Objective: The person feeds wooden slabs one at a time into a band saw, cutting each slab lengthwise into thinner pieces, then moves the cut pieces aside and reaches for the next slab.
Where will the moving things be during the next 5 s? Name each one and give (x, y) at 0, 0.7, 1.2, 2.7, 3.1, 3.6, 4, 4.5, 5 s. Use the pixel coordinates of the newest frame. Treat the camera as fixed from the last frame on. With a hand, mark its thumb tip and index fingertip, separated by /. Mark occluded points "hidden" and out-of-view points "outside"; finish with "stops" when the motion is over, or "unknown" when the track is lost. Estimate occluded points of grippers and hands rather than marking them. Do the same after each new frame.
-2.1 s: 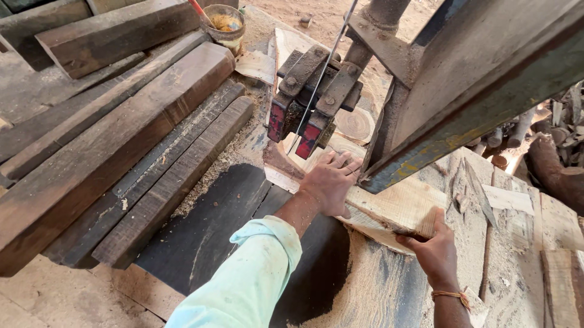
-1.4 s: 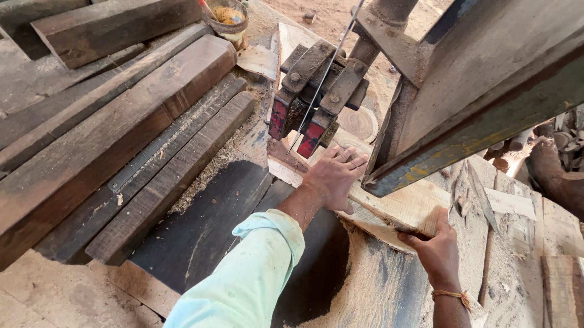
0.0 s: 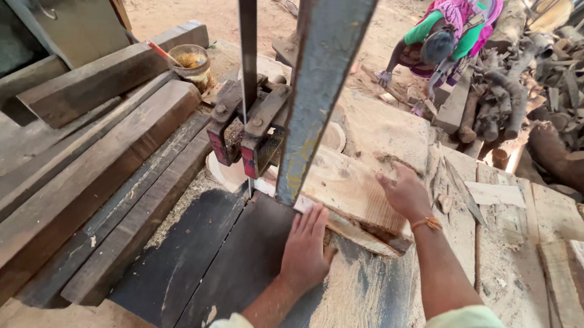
thick pale wooden slab with bark edges: (339, 196) (311, 310) outside outside (235, 290) (225, 284) (215, 283) (220, 270) (213, 274)
left hand: (335, 247)/(321, 208) outside outside outside outside outside/(186, 326) outside/(180, 321) outside/(186, 304) outside/(182, 312)
right hand: (378, 174)/(394, 172) outside outside outside (270, 321)/(263, 307) (247, 318)/(246, 303) (238, 316)/(238, 305) (243, 298)/(245, 287) (232, 300)/(234, 288)

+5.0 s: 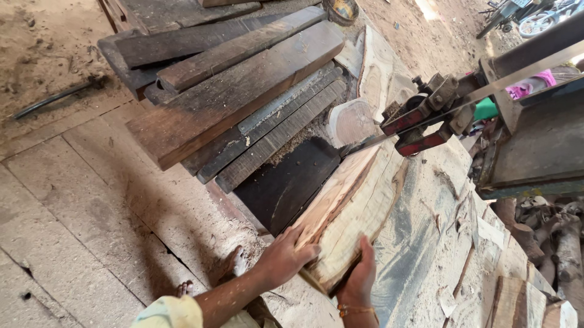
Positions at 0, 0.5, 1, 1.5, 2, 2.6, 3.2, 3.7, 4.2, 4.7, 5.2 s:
thick pale wooden slab with bark edges: (349, 211) (344, 217) (345, 216) (350, 211) (356, 199) (353, 206) (357, 194) (362, 185) (359, 182) (364, 173) (371, 165)
left hand: (317, 248)/(299, 227) (311, 258)/(293, 231) (314, 254)/(296, 228) (321, 245)/(306, 229) (329, 224)/(316, 211) (323, 238)/(308, 217) (333, 216)/(318, 200) (346, 206)/(316, 198) (361, 234)/(335, 228) (367, 223)/(356, 222) (376, 215)/(371, 217)
right hand: (366, 236)/(349, 227) (362, 247)/(347, 237) (364, 244)/(349, 237) (367, 242)/(353, 232) (372, 229)/(358, 216) (367, 236)/(352, 226) (377, 218)/(364, 209) (387, 205)/(372, 197) (381, 209)/(366, 200) (384, 200)/(369, 192) (390, 190)/(374, 183)

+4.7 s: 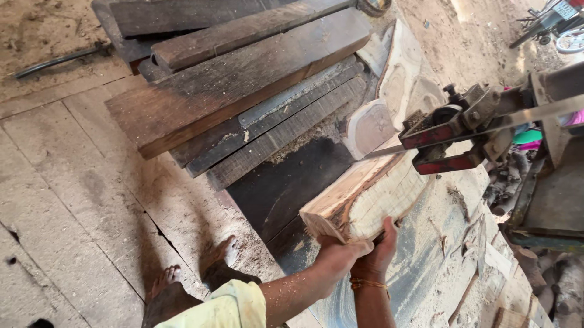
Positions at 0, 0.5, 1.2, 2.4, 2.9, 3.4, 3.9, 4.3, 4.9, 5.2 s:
thick pale wooden slab with bark edges: (372, 186) (382, 177) (387, 173) (399, 159) (404, 154) (410, 150) (410, 148) (415, 145) (404, 156) (405, 187)
left hand: (369, 244)/(357, 238) (380, 236)/(373, 235) (392, 225)/(376, 220) (412, 202)/(386, 199) (418, 198)/(409, 193) (423, 191)/(414, 193) (426, 187)/(421, 187) (434, 181)/(424, 185) (353, 267)/(352, 263) (349, 283)/(337, 265)
right hand: (391, 219)/(375, 206) (399, 210)/(382, 198) (409, 199)/(392, 183) (426, 177)/(412, 164) (428, 172)/(417, 160) (433, 169)/(422, 162) (436, 165)/(427, 156) (448, 157)/(435, 151) (451, 116)/(450, 114) (432, 156)/(437, 149)

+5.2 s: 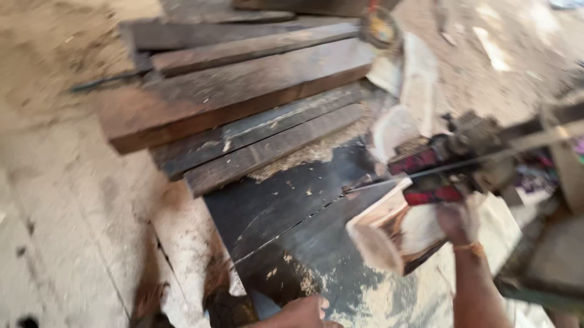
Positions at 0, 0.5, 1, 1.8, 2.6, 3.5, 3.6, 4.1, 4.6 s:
thick pale wooden slab with bark edges: (409, 226) outside outside outside outside (335, 262) (328, 263) (327, 260) (331, 251)
left hand: outside/(322, 306) outside/(304, 318) outside/(335, 326) outside outside (270, 309)/(270, 256) (263, 314)/(265, 256) (267, 307)/(265, 254) (277, 295)/(274, 245)
right hand: (440, 194)/(446, 186) (411, 324)/(432, 327) outside outside outside (352, 287)/(337, 262) (347, 288)/(333, 264) (351, 283)/(338, 262) (360, 275)/(346, 256)

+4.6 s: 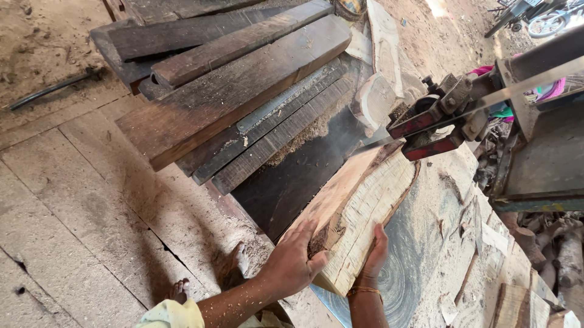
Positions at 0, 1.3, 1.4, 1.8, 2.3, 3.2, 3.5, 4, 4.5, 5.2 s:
thick pale wooden slab with bark edges: (356, 211) (361, 205) (362, 203) (364, 203) (366, 198) (370, 192) (371, 192) (371, 189) stops
left hand: (329, 255)/(309, 218) (330, 248)/(309, 210) (331, 246)/(310, 210) (333, 241)/(313, 206) (337, 236)/(315, 203) (343, 230)/(322, 199) (345, 227)/(324, 196) (348, 223)/(327, 192) (359, 219)/(310, 212) (359, 219)/(307, 208)
right hand: (381, 224)/(363, 212) (384, 218)/(368, 207) (385, 217)/(368, 206) (387, 213)/(371, 204) (390, 210)/(374, 200) (395, 204)/(379, 193) (397, 202)/(381, 192) (398, 197)/(381, 184) (398, 196)/(381, 184) (402, 193)/(385, 181)

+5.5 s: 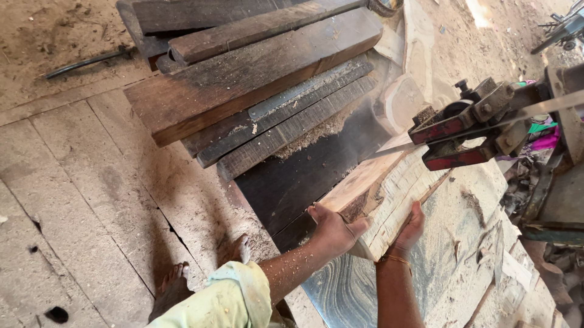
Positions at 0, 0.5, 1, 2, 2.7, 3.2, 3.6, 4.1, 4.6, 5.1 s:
thick pale wooden slab with bark edges: (387, 190) (386, 186) (388, 186) (391, 179) (392, 175) stops
left hand: (368, 222)/(312, 205) (384, 239)/(379, 230) (387, 235)/(376, 232) (394, 225)/(382, 220) (398, 221)/(382, 214) (399, 216)/(366, 210) (399, 214)/(387, 208) (402, 210)/(384, 207) (405, 209)/(383, 204) (409, 207)/(360, 203)
right hand: (418, 202)/(401, 187) (411, 204)/(394, 190) (414, 200)/(400, 190) (420, 192)/(404, 181) (424, 188)/(409, 177) (426, 185)/(409, 172) (427, 183)/(411, 172) (430, 181)/(412, 168) (431, 179)/(418, 169) (434, 178)/(420, 172)

